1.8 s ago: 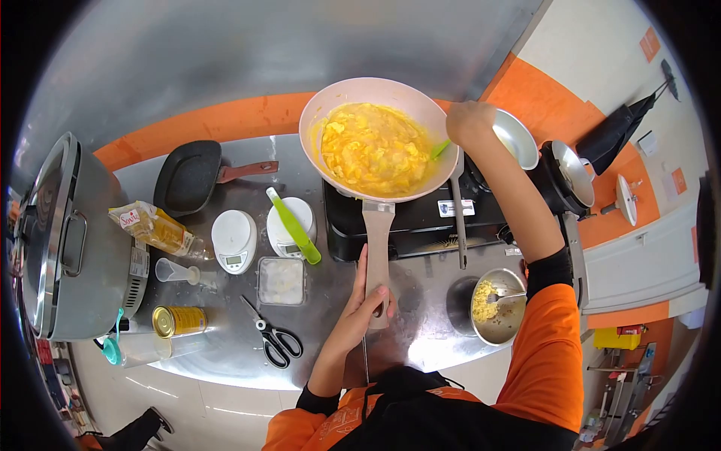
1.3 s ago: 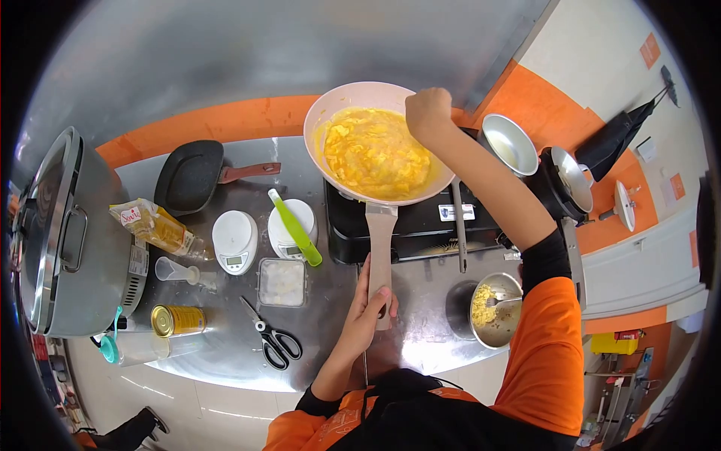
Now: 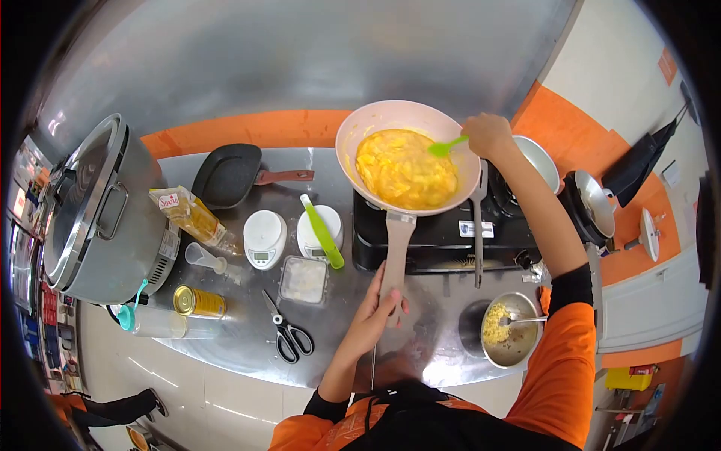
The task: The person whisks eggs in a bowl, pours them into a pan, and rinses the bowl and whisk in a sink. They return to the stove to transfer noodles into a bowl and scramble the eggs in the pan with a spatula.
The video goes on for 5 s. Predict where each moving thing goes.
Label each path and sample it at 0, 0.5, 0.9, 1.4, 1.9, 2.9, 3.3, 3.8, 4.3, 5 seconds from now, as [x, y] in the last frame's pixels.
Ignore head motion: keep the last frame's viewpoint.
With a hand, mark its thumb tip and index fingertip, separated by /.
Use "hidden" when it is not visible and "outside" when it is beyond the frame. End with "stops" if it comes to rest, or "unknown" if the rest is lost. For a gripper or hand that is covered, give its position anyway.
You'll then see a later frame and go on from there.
green silicone spatula: [445, 147] [440, 194] [370, 155] [357, 164] [453, 186] [456, 136] [439, 137] [435, 135] [429, 138] [427, 135]
left hand: [398, 290]/[390, 261] [401, 291]/[388, 262] [405, 297]/[390, 263] [409, 301]/[390, 261] [396, 302]/[379, 271] unknown
right hand: [474, 135]/[472, 136] [463, 178]/[466, 181] [393, 157]/[395, 156] [375, 158]/[383, 155] [471, 156]/[471, 153] [467, 104]/[469, 103] [449, 101]/[452, 101] [449, 102]/[450, 105] [436, 105]/[437, 106] [434, 98]/[434, 98]

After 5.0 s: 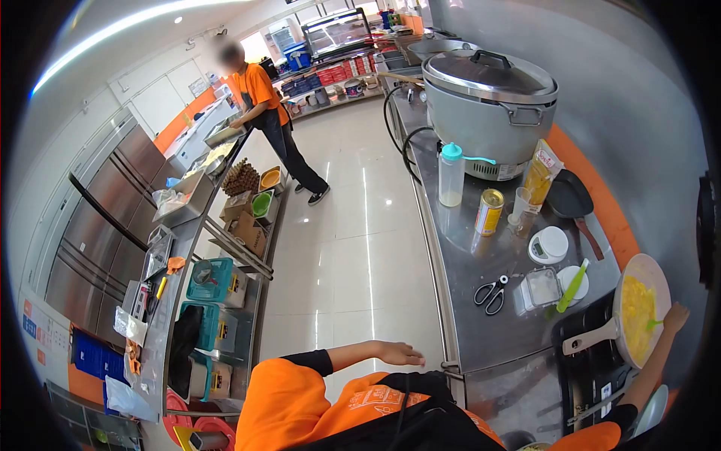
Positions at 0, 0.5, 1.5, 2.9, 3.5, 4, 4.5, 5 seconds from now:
green silicone spatula: [653, 324] [653, 325] [652, 323] [633, 326] [644, 318] [644, 302] [643, 306] [643, 310]
left hand: [425, 363]/[422, 364] [434, 371]/[426, 377] [563, 358]/[571, 331] [572, 348]/[583, 328] [568, 350]/[580, 330] [540, 348]/[552, 337] [458, 334]/[464, 332] [484, 330]/[489, 331]
right hand: [676, 307]/[676, 308] [677, 315]/[677, 314] [668, 324]/[667, 327] [649, 331]/[647, 333] [667, 314]/[665, 317] [660, 303]/[658, 307] [659, 306]/[659, 310] [654, 319]/[653, 326]

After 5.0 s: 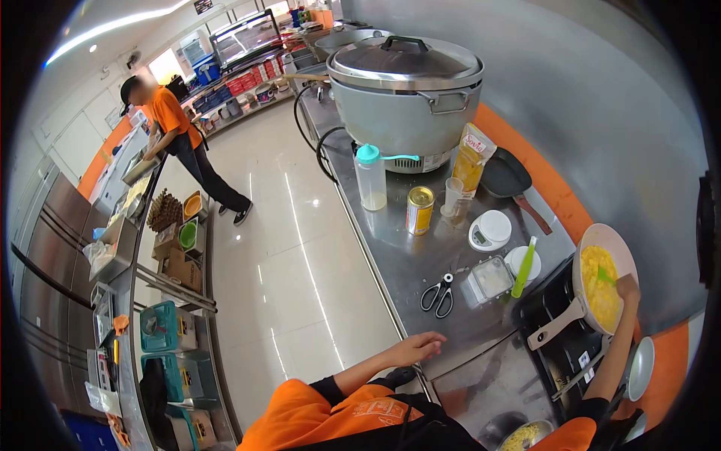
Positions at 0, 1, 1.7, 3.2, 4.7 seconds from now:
green silicone spatula: [605, 276] [604, 249] [608, 281] [596, 263] [605, 298]
left hand: [439, 344]/[445, 341] [554, 336]/[558, 321] [552, 334]/[556, 320] stops
right hand: [619, 283]/[619, 289] [606, 260]/[605, 262] [627, 285]/[621, 281] [616, 263]/[611, 261] [623, 306]/[618, 303]

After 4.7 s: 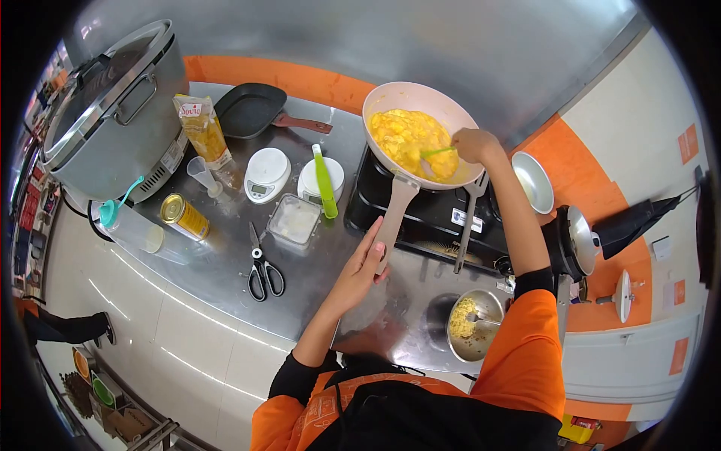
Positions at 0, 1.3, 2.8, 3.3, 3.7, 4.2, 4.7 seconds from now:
green silicone spatula: [435, 152] [438, 125] [409, 144] [417, 147] [414, 151] [407, 158] [426, 107]
left hand: [384, 244]/[383, 221] [383, 247]/[381, 223] [280, 407]/[276, 406] [282, 403]/[288, 406] [249, 388]/[237, 384] [341, 260]/[318, 237] [390, 244]/[382, 218]
right hand: [464, 148]/[457, 148] [459, 124]/[458, 123] [417, 133]/[423, 126] [428, 141]/[435, 136] [439, 141]/[440, 127] [428, 152]/[434, 149] [447, 101]/[445, 104]

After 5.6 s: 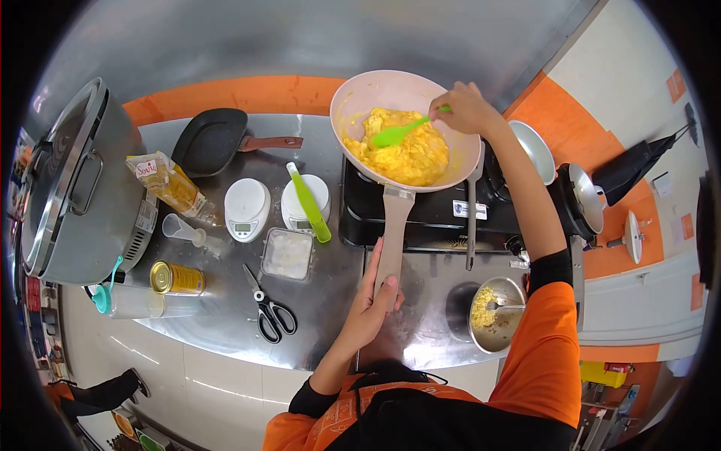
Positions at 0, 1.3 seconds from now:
green silicone spatula: [401, 132] [464, 172]
right hand: [435, 113]/[433, 113] [494, 217]/[491, 191]

